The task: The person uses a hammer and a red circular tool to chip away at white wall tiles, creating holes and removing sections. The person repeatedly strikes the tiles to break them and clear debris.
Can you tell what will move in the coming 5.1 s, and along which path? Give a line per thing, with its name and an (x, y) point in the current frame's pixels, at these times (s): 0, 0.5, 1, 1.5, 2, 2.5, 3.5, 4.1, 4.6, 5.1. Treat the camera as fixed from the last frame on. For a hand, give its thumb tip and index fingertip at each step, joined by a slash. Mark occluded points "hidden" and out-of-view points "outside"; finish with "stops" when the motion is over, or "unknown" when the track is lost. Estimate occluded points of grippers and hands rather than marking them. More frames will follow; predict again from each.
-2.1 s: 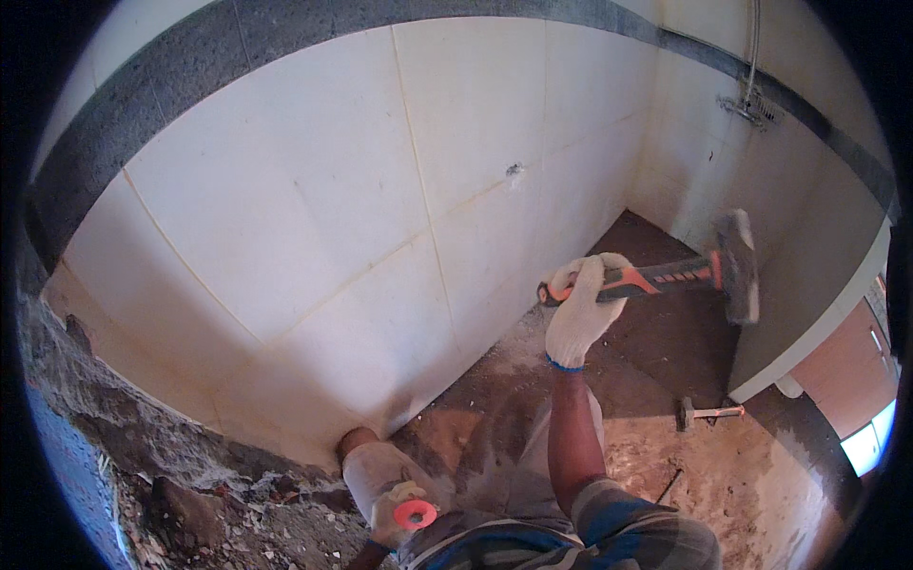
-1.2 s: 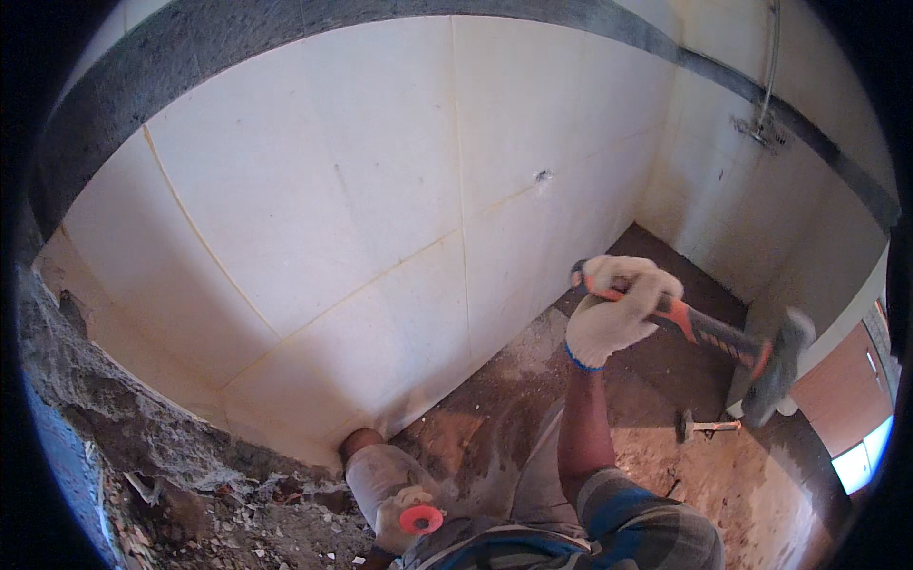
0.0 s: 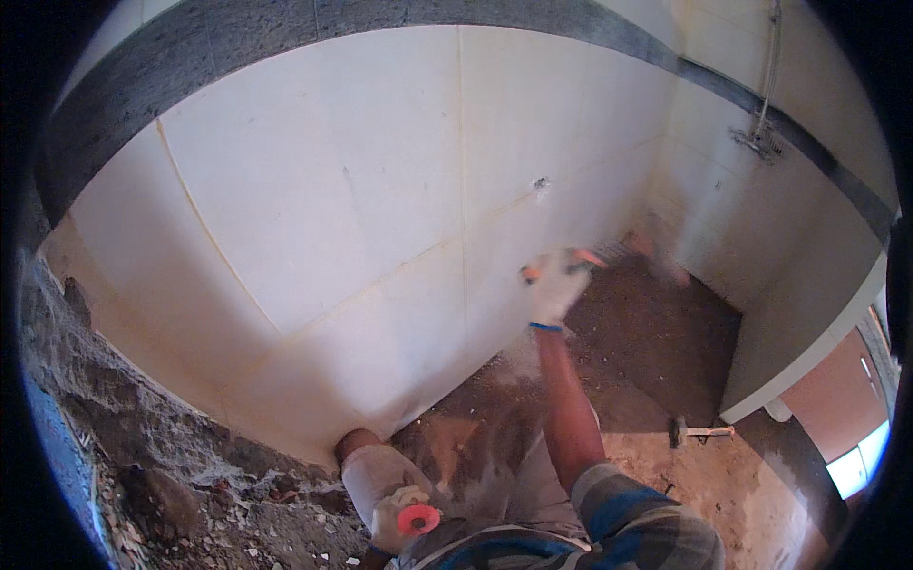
sledgehammer with orange and black handle: (616, 254) (623, 309) (581, 242) (690, 308) (550, 231) (676, 333) (722, 349) (576, 256) (754, 374) (598, 310)
right hand: (562, 248)/(561, 254) (578, 333)/(581, 339) (549, 251)/(552, 254) (629, 303)/(626, 312) (529, 273)/(532, 282) (607, 332)/(605, 343) (657, 303)/(657, 309) (549, 297)/(551, 304) (717, 278)/(702, 279) (562, 335)/(561, 341)

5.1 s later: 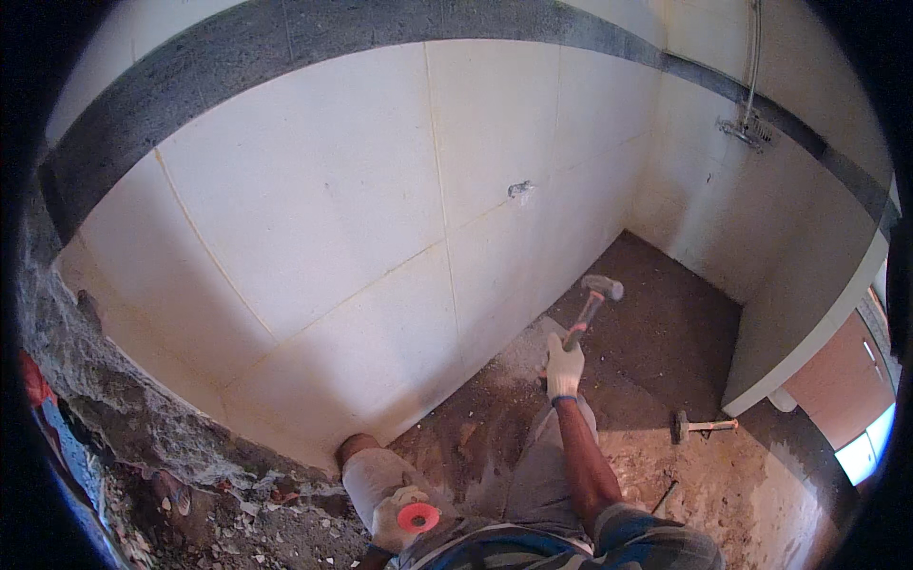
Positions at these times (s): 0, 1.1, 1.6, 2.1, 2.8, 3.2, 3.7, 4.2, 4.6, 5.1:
sledgehammer with orange and black handle: (589, 309) (565, 332) (670, 274) (546, 301) (513, 367) (519, 368) (528, 362) (532, 369) (535, 360) (638, 286)
chisel with red circular guard: (418, 517) (418, 520) (418, 520) (415, 518) (417, 520) (439, 481) (502, 330) (513, 237) (495, 356) (398, 526)
left hand: (433, 520)/(424, 502) (432, 522)/(424, 504) (432, 519)/(425, 502) (432, 517)/(424, 502) (429, 522)/(428, 505) (449, 482)/(453, 460) (502, 326)/(512, 311) (519, 233)/(519, 216) (502, 367)/(496, 352) (408, 527)/(408, 510)
right hand: (553, 335)/(553, 342) (539, 362)/(543, 369) (593, 250)/(590, 256) (526, 342)/(530, 350) (506, 408)/(511, 415) (510, 407)/(512, 414) (513, 402)/(517, 410) (520, 405)/(523, 413) (522, 400)/(524, 407) (570, 297)/(574, 296)

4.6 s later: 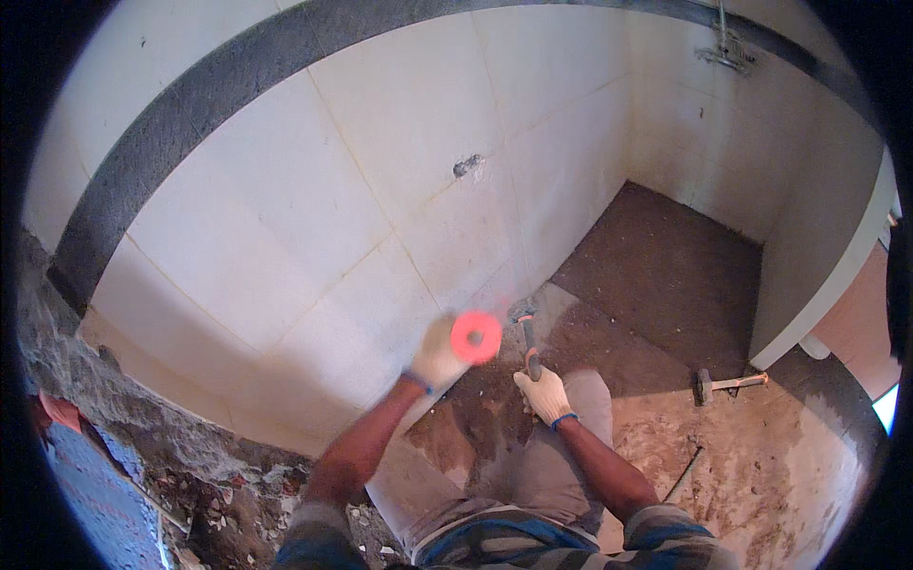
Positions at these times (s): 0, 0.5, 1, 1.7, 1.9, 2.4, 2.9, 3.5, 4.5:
sledgehammer with orange and black handle: (528, 333) (604, 245) (497, 214) (492, 199) (530, 202) (512, 219) (588, 204) (569, 255) (619, 266)
chisel with red circular guard: (475, 336) (408, 509) (418, 509) stops
left hand: (483, 347)/(476, 332) (419, 510)/(417, 493) (432, 508)/(423, 492) stops
right hand: (518, 376)/(523, 382) (529, 267)/(537, 266) (472, 253)/(475, 265) (466, 243)/(468, 256) (483, 233)/(483, 245) (481, 250)/(483, 266) (507, 202)/(514, 212) (516, 287)/(519, 293) (555, 267)/(553, 279)

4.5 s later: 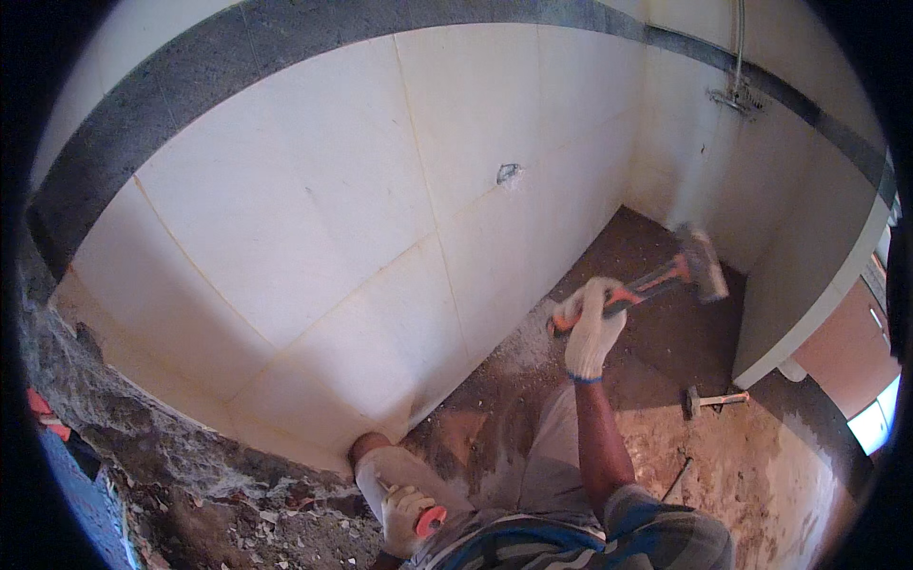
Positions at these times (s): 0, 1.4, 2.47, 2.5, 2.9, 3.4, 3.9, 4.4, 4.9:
sledgehammer with orange and black handle: (653, 284) (537, 239) (617, 262) (626, 261) (550, 228) (535, 214) (614, 259) (594, 243) (565, 240)
right hand: (595, 281)/(591, 292) (524, 280)/(532, 286) (555, 269)/(559, 279) (558, 256)/(562, 266) (532, 261)/(538, 277) (521, 239)/(527, 247) (541, 243)/(545, 256) (545, 256)/(547, 270) (539, 267)/(540, 279)

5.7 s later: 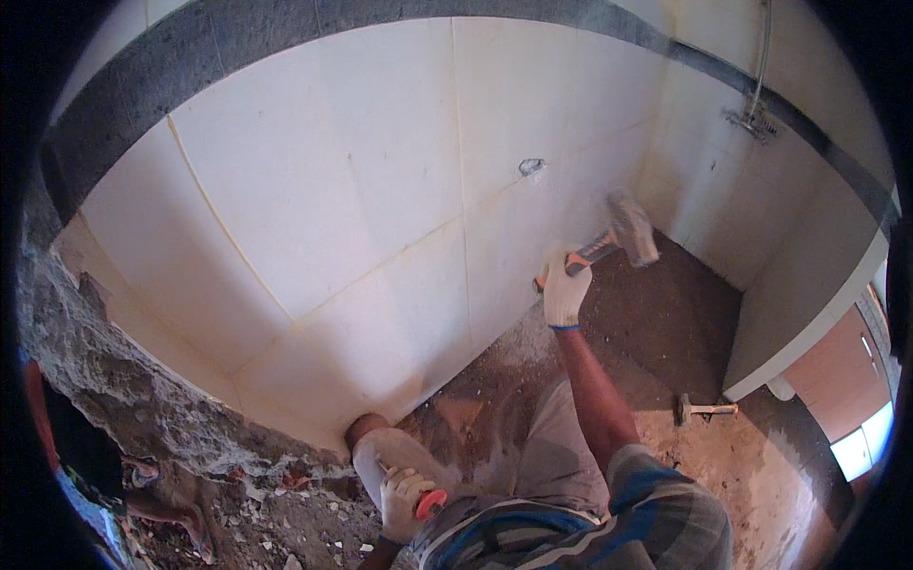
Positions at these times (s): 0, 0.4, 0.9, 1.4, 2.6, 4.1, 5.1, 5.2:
sledgehammer with orange and black handle: (601, 247) (570, 224) (582, 219) (542, 298) (477, 411) (482, 429) stops
right hand: (552, 250)/(555, 260) (550, 260)/(555, 269) (544, 229)/(546, 242) (528, 336)/(534, 346) (485, 438)/(480, 419) (490, 447)/(496, 441) stops

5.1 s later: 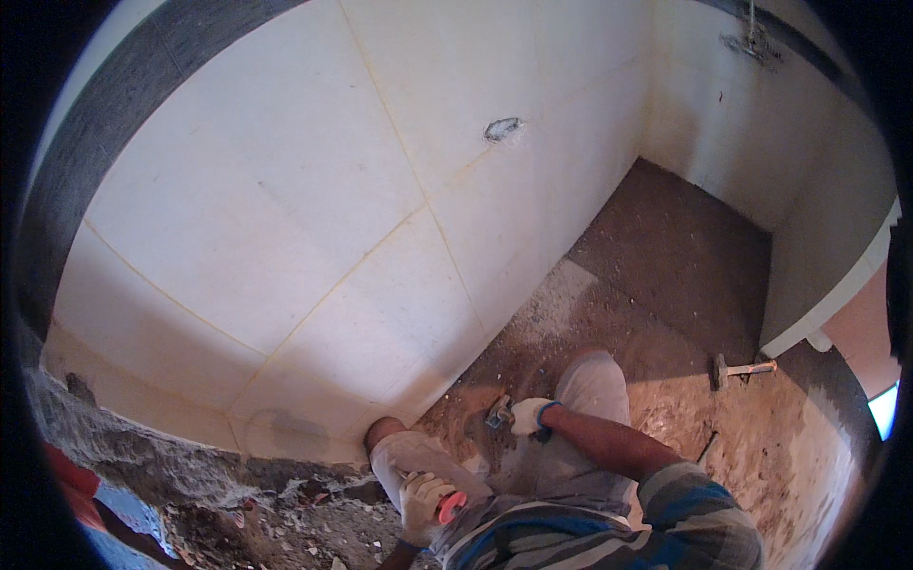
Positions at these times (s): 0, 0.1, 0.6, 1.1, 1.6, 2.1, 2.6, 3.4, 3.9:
sledgehammer with orange and black handle: (506, 415) (505, 415) (502, 414) (503, 414) (508, 413) (503, 397) (597, 359) (538, 176) (613, 218)
right hand: (515, 430)/(520, 423) (513, 430)/(519, 423) (503, 430)/(512, 424) (506, 430)/(518, 424) (518, 434)/(529, 424) (511, 419)/(515, 403) (535, 401)/(530, 389) (501, 221)/(507, 237) (553, 245)/(553, 262)

